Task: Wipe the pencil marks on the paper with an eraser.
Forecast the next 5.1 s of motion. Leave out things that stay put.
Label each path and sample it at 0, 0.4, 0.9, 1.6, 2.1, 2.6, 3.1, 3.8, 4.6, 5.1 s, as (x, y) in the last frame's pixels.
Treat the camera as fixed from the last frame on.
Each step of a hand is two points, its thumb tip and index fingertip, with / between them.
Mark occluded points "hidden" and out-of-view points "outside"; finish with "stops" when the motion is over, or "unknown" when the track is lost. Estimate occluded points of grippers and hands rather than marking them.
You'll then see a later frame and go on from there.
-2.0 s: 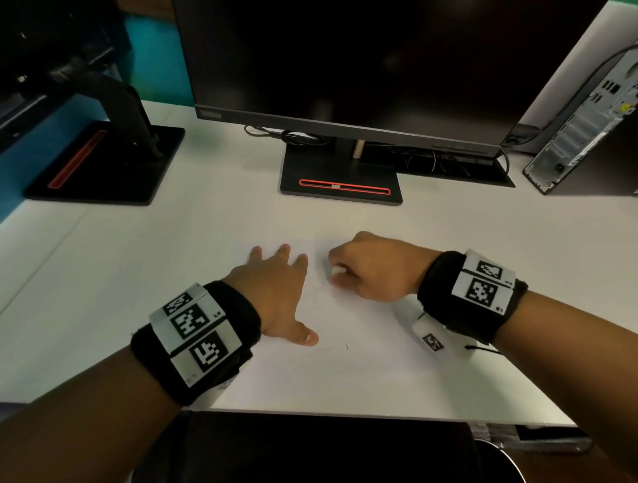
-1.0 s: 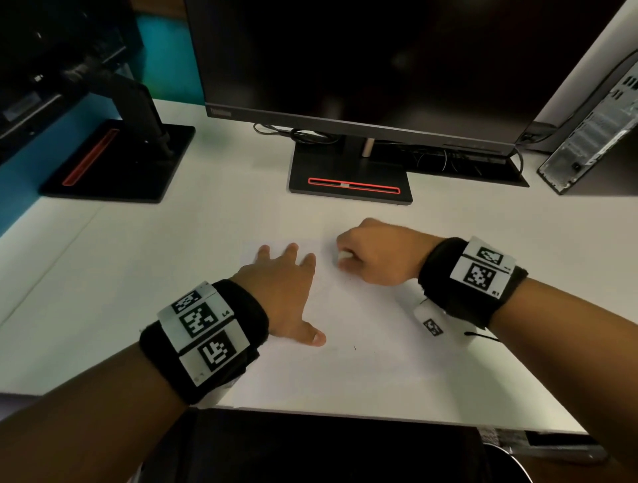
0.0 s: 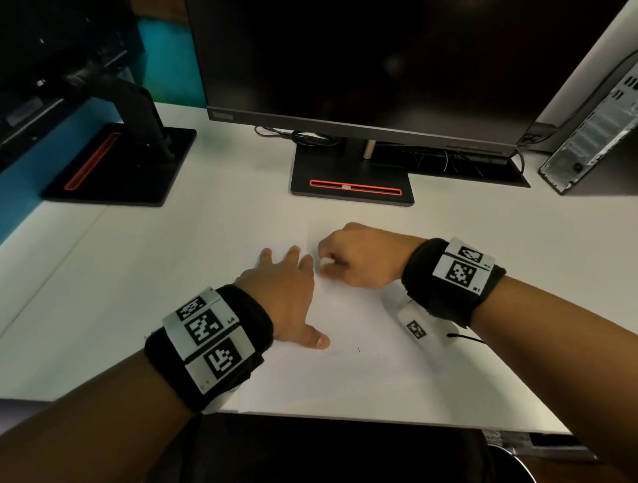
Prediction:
small white eraser: (326, 261) (333, 256) (352, 241) (341, 244) (361, 236) (391, 229) (418, 301) (487, 270) (360, 291) (373, 264)
left hand: (323, 347)/(306, 260) (325, 347)/(305, 259) (324, 346)/(304, 257) (324, 348)/(304, 258) (326, 356)/(305, 257) (323, 362)/(305, 259) (307, 377)/(307, 259) (306, 377)/(306, 258) (288, 386)/(305, 259) (291, 396)/(310, 265)
right hand: (322, 264)/(341, 270) (327, 260)/(347, 267) (343, 246)/(362, 250) (337, 247)/(360, 254) (354, 237)/(379, 245) (382, 235)/(398, 252) (415, 300)/(399, 310) (483, 267)/(475, 268) (357, 286)/(326, 311) (372, 257)/(345, 277)

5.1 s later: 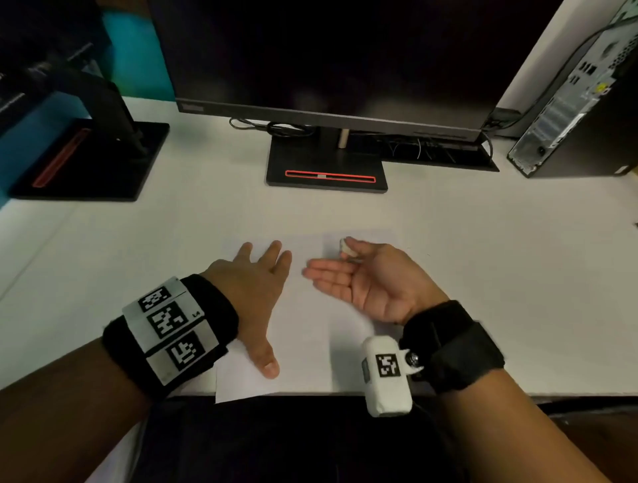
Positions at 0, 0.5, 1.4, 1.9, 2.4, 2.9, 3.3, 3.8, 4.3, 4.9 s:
small white eraser: (346, 248) (372, 234) hidden hidden hidden hidden hidden hidden hidden hidden
white sheet of paper: (311, 311) (317, 320) (325, 320) stops
left hand: (269, 377)/(286, 252) (274, 393)/(304, 261) (308, 330)/(304, 262) (308, 330)/(303, 261) (309, 331)/(302, 261) (308, 331)/(301, 263) (308, 331)/(300, 262) (309, 330)/(300, 260) (310, 331)/(295, 260) (310, 330)/(293, 259)
right hand: (344, 242)/(320, 262) (371, 229)/(358, 236) (362, 247)/(370, 261) (355, 253)/(374, 269) (348, 253)/(364, 269) (332, 250)/(353, 269) (329, 251)/(352, 268) (317, 255)/(345, 268) (321, 243)/(348, 254) (321, 246)/(348, 257)

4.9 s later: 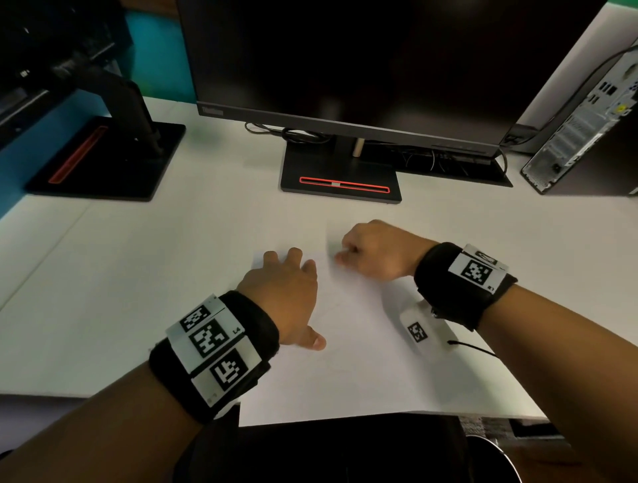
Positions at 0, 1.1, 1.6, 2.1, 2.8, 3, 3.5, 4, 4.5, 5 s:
left hand: (322, 341)/(305, 267) (323, 341)/(305, 266) (321, 341)/(304, 268) (320, 342)/(305, 266) (320, 341)/(306, 265) (320, 341)/(304, 261) (321, 343)/(301, 260) (321, 342)/(302, 260) (321, 356)/(303, 261) (321, 358)/(303, 261)
right hand: (335, 255)/(362, 268) (329, 263)/(354, 276) (324, 269)/(349, 281) (330, 254)/(355, 268) (319, 273)/(345, 286) (328, 261)/(354, 274) (315, 277)/(339, 290) (312, 286)/(336, 301) (336, 275)/(364, 286) (328, 303)/(351, 318)

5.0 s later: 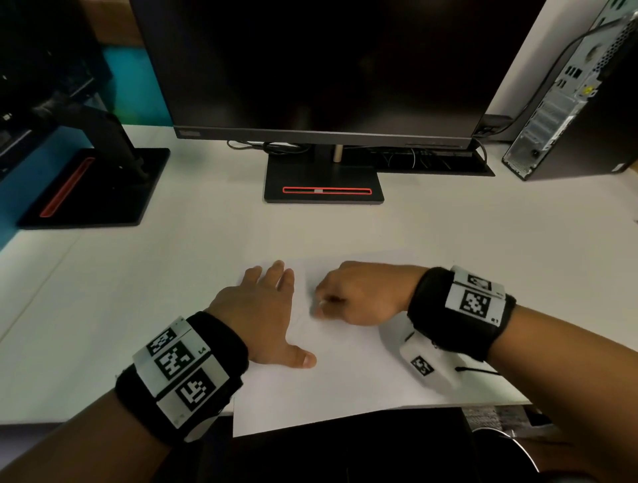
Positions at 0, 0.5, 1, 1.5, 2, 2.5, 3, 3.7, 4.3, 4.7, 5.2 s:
white sheet of paper: (326, 334) (326, 334) (326, 334) (326, 334) (326, 334) (326, 334) (326, 334) (326, 334) (329, 333) (339, 324) (339, 325)
left hand: (312, 362)/(290, 269) (313, 363)/(295, 270) (314, 369)/(297, 271) (314, 368)/(297, 270) (314, 374)/(311, 276) (314, 374)/(305, 274) (315, 374)/(299, 273) (314, 374)/(298, 272) (314, 373)/(302, 273) (323, 365)/(318, 285) (318, 387)/(320, 285)
right hand: (315, 308)/(337, 320) (307, 286)/(331, 297) (321, 292)/(343, 299) (317, 305)/(341, 313) (316, 293)/(340, 303) (296, 330)/(317, 335) (300, 305)/(328, 315) (308, 312)/(338, 323) (327, 319)/(358, 326) (347, 302)/(368, 305) (323, 339)/(343, 340)

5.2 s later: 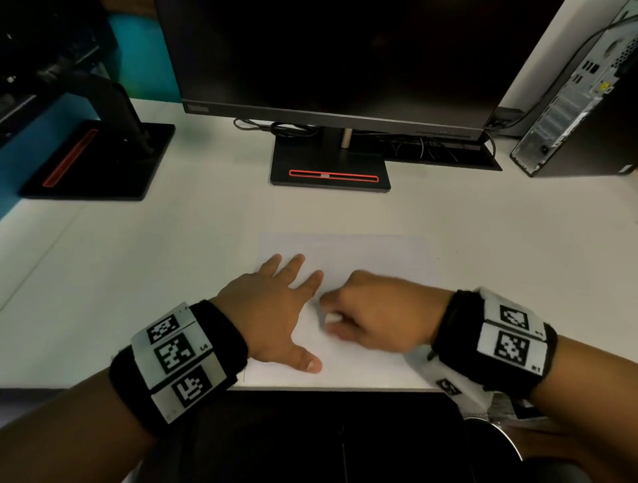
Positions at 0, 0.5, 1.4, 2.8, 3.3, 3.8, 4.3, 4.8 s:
small white eraser: (333, 318) (335, 329) (344, 343) (337, 293) (336, 303) (313, 344) (313, 328) (316, 308)
left hand: (319, 367)/(324, 269) (319, 369)/(323, 271) (317, 370)/(322, 271) (314, 370)/(317, 271) (310, 378)/(313, 273) (311, 380)/(314, 274) (305, 384)/(313, 275) (312, 379)/(313, 272)
right hand: (326, 321)/(346, 323) (327, 333)/(346, 332) (335, 346)/(356, 345) (328, 299)/(354, 303) (327, 306)/(351, 309) (305, 349)/(323, 351) (302, 333)/(326, 338) (307, 313)/(335, 324)

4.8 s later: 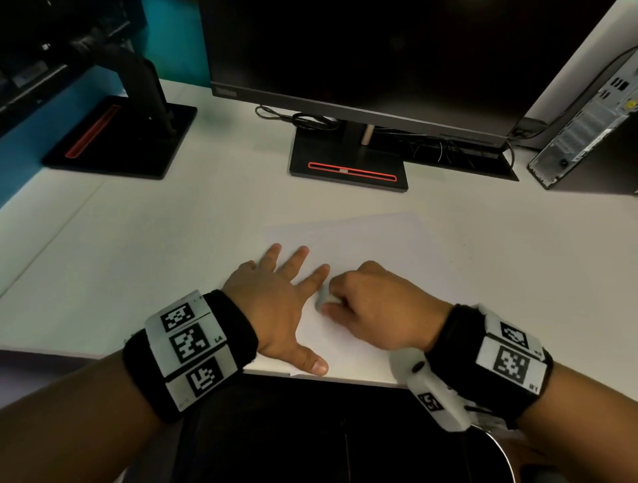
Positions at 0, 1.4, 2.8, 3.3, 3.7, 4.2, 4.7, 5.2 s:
small white eraser: (331, 300) hidden hidden hidden hidden hidden hidden (375, 272)
white sheet of paper: (362, 292) (357, 292) (360, 278) stops
left hand: (322, 369)/(329, 265) (320, 374)/(318, 262) (320, 341)/(308, 249) (318, 341)/(308, 250) (319, 341)/(309, 251) (319, 340)/(308, 249) (318, 342)/(308, 250) (318, 355)/(307, 251)
right hand: (321, 303)/(350, 316) (341, 279)/(368, 290) (336, 276)/(365, 291) (315, 292)/(344, 309) (311, 293)/(341, 309) (328, 281)/(362, 295) (350, 253)/(379, 268) (367, 274)/(377, 295)

